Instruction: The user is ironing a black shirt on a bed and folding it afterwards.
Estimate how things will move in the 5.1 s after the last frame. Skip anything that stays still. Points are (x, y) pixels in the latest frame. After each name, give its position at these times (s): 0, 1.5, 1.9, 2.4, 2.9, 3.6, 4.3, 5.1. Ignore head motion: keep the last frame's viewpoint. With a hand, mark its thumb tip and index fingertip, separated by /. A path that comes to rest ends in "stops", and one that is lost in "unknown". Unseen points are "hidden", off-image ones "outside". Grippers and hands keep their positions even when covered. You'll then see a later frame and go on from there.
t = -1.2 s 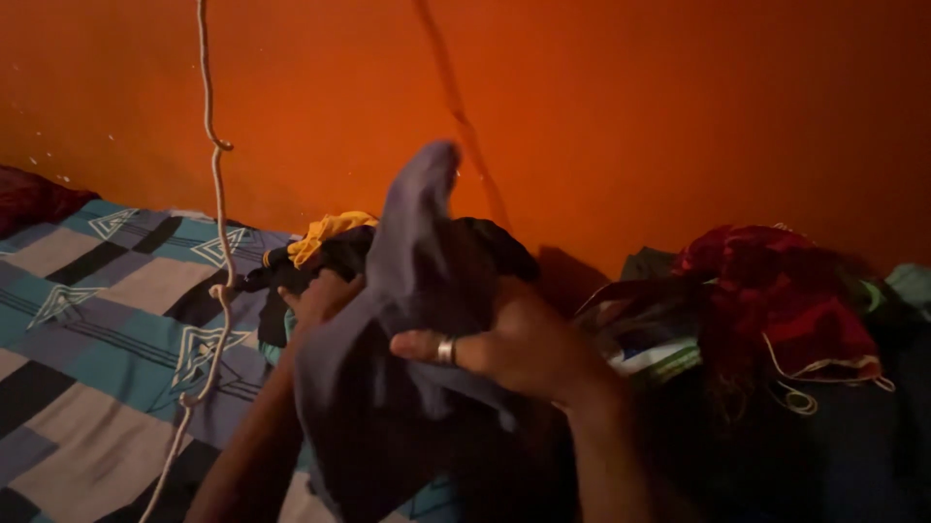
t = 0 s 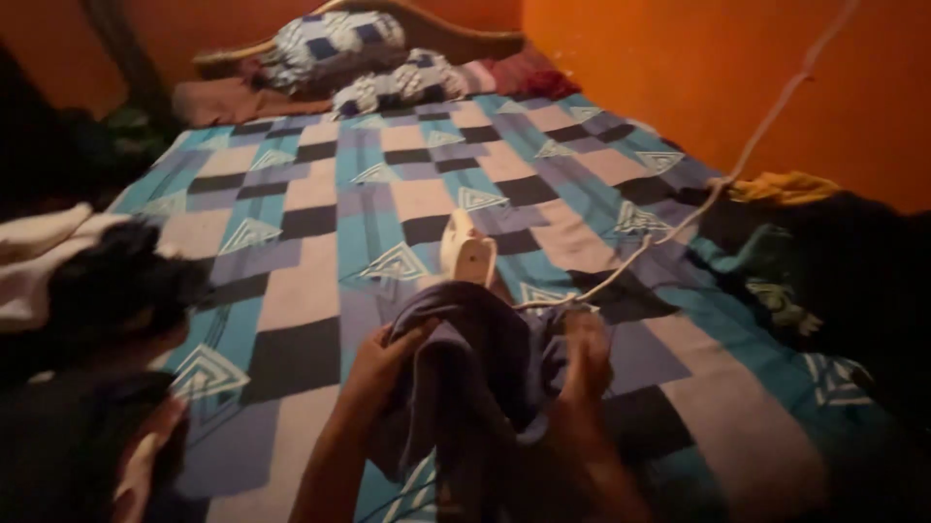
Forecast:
dark grey garment: (473, 378) (336, 301) (292, 324) (300, 285) (341, 285) (295, 275) (335, 368) (285, 380)
left hand: (421, 330)/(429, 329) (65, 301)/(75, 272) outside outside outside outside (252, 406)/(217, 375) (446, 387)/(411, 354)
right hand: (495, 391)/(489, 371) (364, 183)/(364, 148) (378, 189)/(363, 183) (357, 110)/(360, 81) (342, 68)/(329, 5) (330, 63)/(359, 7) (349, 436)/(358, 385) (498, 287)/(513, 264)

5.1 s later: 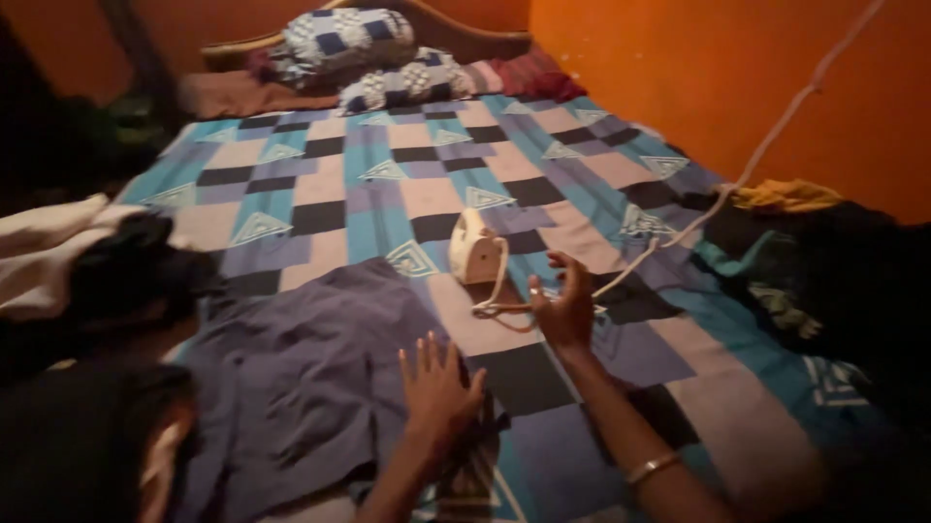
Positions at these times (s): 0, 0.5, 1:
left hand: (481, 372)/(446, 340) (518, 370)/(481, 339) (518, 373)/(482, 337)
right hand: (536, 277)/(552, 256) (511, 248)/(542, 231) (469, 239)/(496, 221)

